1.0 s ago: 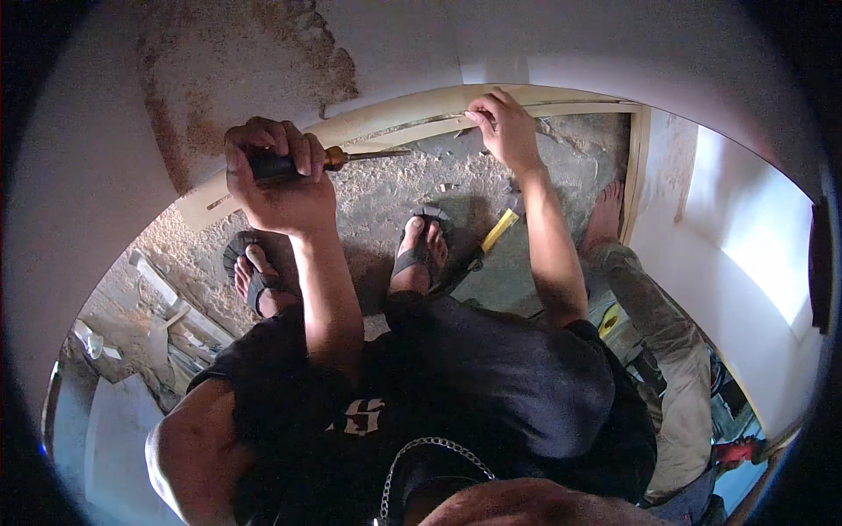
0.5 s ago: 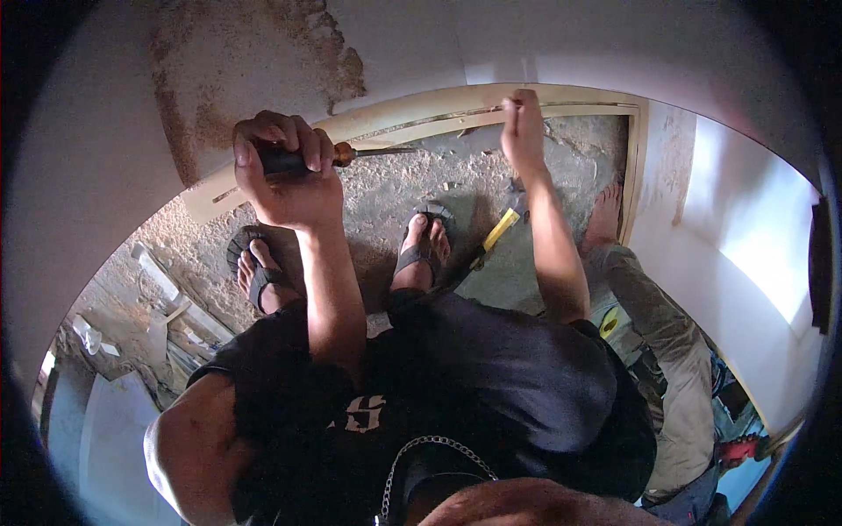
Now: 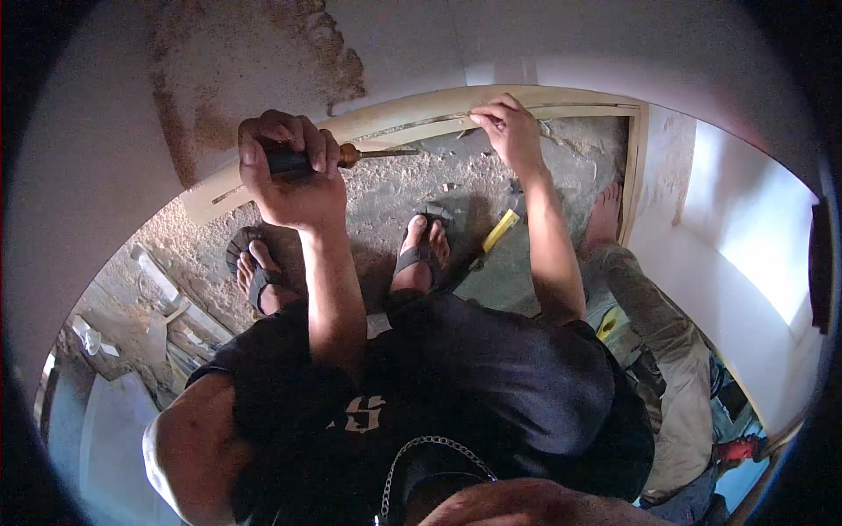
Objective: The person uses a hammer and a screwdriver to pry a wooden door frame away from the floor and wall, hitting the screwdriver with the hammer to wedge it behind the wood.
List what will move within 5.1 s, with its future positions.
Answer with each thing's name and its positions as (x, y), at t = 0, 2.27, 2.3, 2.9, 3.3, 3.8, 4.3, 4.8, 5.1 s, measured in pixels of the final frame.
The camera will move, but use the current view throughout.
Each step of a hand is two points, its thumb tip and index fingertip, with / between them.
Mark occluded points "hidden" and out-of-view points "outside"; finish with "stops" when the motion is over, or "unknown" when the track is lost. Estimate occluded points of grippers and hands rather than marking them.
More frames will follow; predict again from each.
screwdriver with black and orange handle: (339, 155) (364, 119) (350, 121) (393, 114) (393, 115) (396, 110) (393, 125) stops
claw hammer with yellow and black handle: (493, 238) (474, 200) (444, 188) (350, 193) (353, 198) (365, 195) (372, 188) (381, 183) (379, 185)
left hand: (238, 155)/(279, 139) (350, 96)/(362, 109) (354, 96)/(363, 110) (379, 93)/(384, 112) (371, 91)/(385, 113) (403, 90)/(398, 109) (376, 108)/(371, 124) (381, 110)/(377, 125) (386, 114)/(380, 129)
right hand: (477, 117)/(476, 110) (476, 227)/(473, 179) (454, 224)/(433, 175) (384, 236)/(321, 198) (373, 249)/(327, 203) (396, 247)/(341, 195) (391, 237)/(337, 188) (377, 239)/(348, 189) (384, 242)/(347, 193)

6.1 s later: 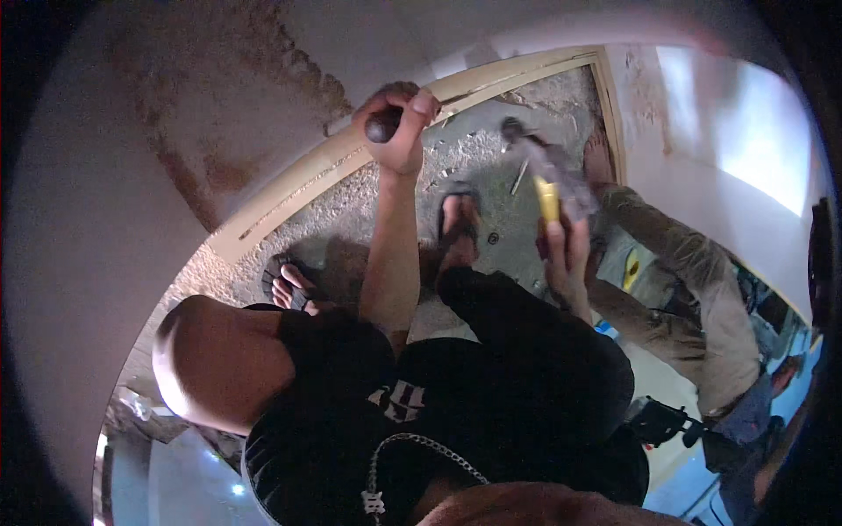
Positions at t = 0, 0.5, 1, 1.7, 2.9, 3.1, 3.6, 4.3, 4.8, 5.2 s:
screwdriver with black and orange handle: (401, 118) (580, 66) (534, 39) (537, 49) (503, 79) (504, 80) (508, 82) (531, 63) (524, 66) (517, 72)
claw hammer with yellow and black handle: (551, 221) (570, 161) (569, 146) (586, 124) (597, 130) (595, 137) (607, 129) (610, 126) (612, 134) (614, 142)
left hand: (430, 101)/(421, 109) (603, 73)/(586, 65) (559, 19)/(549, 22) (568, 51)/(554, 50) (546, 72)/(533, 62) (546, 82)/(533, 71) (549, 77)/(535, 68) (555, 59)/(544, 57) (553, 60)/(542, 58) (546, 63)/(537, 58)
right hand: (550, 225)/(549, 209) (574, 158)/(566, 160) (573, 141)/(564, 140) (594, 121)/(580, 116) (598, 93)/(586, 93) (598, 92)/(586, 92) (613, 90)/(602, 94) (622, 95)/(608, 101) stops

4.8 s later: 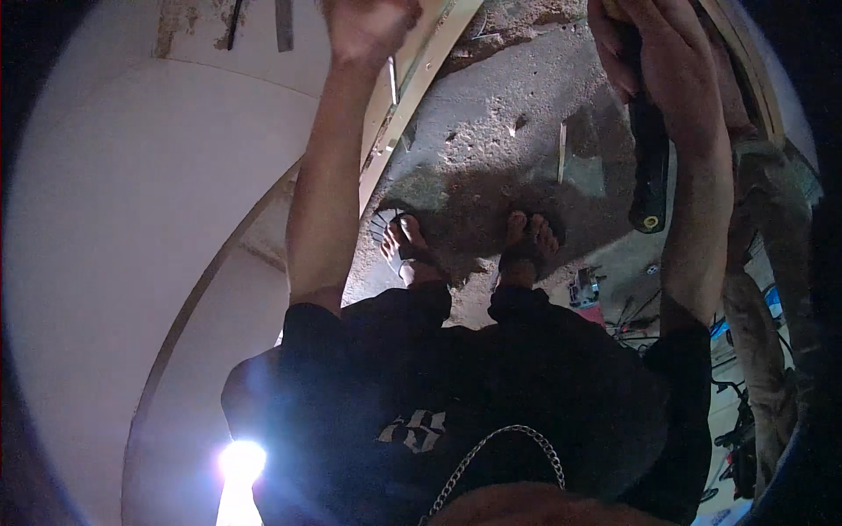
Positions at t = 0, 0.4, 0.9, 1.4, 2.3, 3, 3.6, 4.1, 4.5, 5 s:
screwdriver with black and orange handle: (388, 39) (407, 41) (407, 52) (411, 57) (418, 56) (409, 64) (406, 66) (376, 75) (397, 68) (408, 68)
claw hammer with yellow and black handle: (638, 79) (654, 93) (649, 101) (655, 77) (658, 124) (660, 112) (659, 117) (633, 87) (630, 103) (639, 111)
left hand: outside outside outside outside outside/(433, 6) (468, 2)/(431, 12) (472, 2)/(444, 9) (465, 4)/(432, 12) (462, 7)/(425, 16) (480, 9)/(443, 17)
right hand: outside outside outside outside outside outside (610, 7)/(610, 22) outside outside (600, 3)/(598, 16)

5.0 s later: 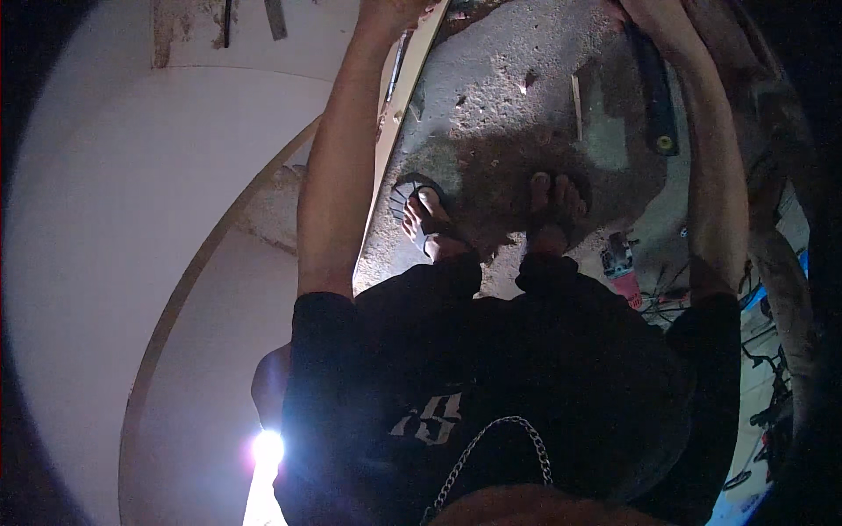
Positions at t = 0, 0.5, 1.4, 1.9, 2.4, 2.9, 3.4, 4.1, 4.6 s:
screwdriver with black and orange handle: (404, 39) (410, 34) (329, 84) (447, 230) (508, 43) (397, 53) (361, 71) (359, 78) (376, 77)
claw hammer with yellow and black handle: (645, 53) (659, 65) (623, 66) (609, 112) (608, 122) stops
left hand: outside outside (407, 61)/(383, 64) (490, 230)/(467, 203) (412, 145)/(358, 114) (451, 138)/(415, 121) (446, 136)/(396, 118) unknown
right hand: outside outside (615, 47)/(607, 49) (591, 121)/(608, 80) (480, 3)/(493, 54) (352, 42)/(396, 51) (324, 57)/(365, 71) (311, 54)/(356, 74) (348, 69)/(386, 81)

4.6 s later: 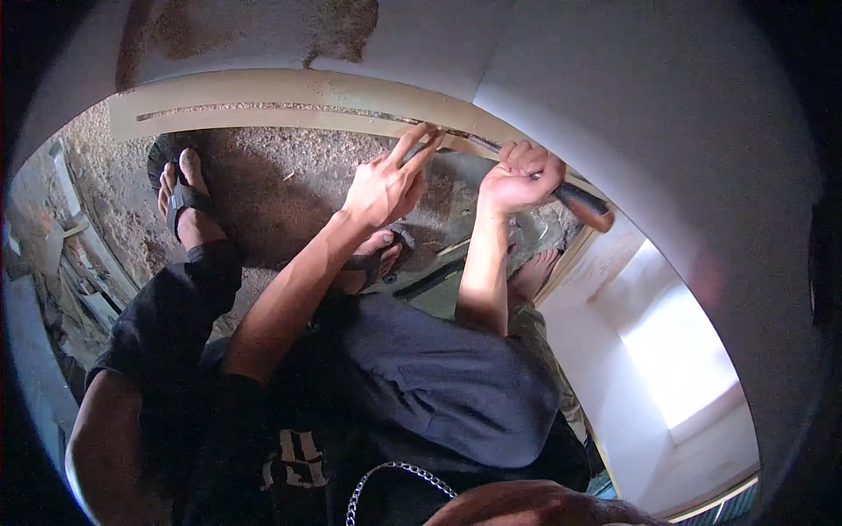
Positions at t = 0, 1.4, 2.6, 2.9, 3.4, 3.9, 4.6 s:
screwdriver with black and orange handle: (539, 178) (548, 205) (505, 213) (559, 185) (510, 203) (543, 199) (528, 190)
right hand: (550, 159)/(529, 177) (561, 182)/(537, 198) (503, 189)/(486, 198) (566, 157)/(545, 176) (513, 168)/(502, 187) (561, 185)/(536, 198) (537, 175)/(515, 191)

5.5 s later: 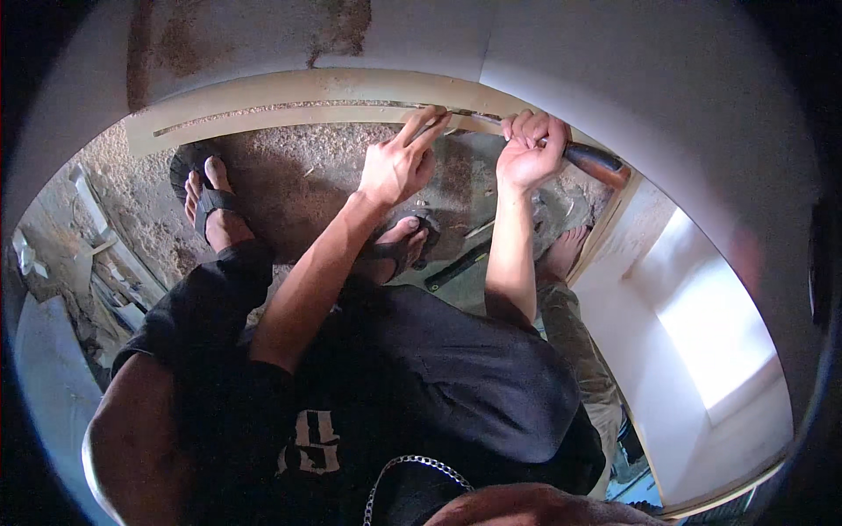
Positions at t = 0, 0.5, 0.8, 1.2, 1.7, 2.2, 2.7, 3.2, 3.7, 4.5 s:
screwdriver with black and orange handle: (546, 142) (546, 173) (550, 139) (527, 166) (521, 163) (460, 183) (505, 166) (506, 131) (462, 183) (565, 168)
left hand: (426, 151)/(446, 115) (427, 150)/(447, 115) (429, 150)/(447, 116) (422, 158)/(437, 128) (412, 160)/(422, 125) (411, 161)/(420, 121) (411, 163)/(423, 122) (412, 164)/(425, 125) (412, 162)/(422, 122) (428, 149)/(433, 103)
right hand: (559, 116)/(539, 140) (572, 156)/(545, 170) (560, 118)/(546, 143) (519, 132)/(509, 151) (531, 133)/(508, 151) (453, 152)/(450, 160) (513, 134)/(494, 152) (500, 96)/(490, 127) (453, 152)/(454, 168) (568, 145)/(551, 161)

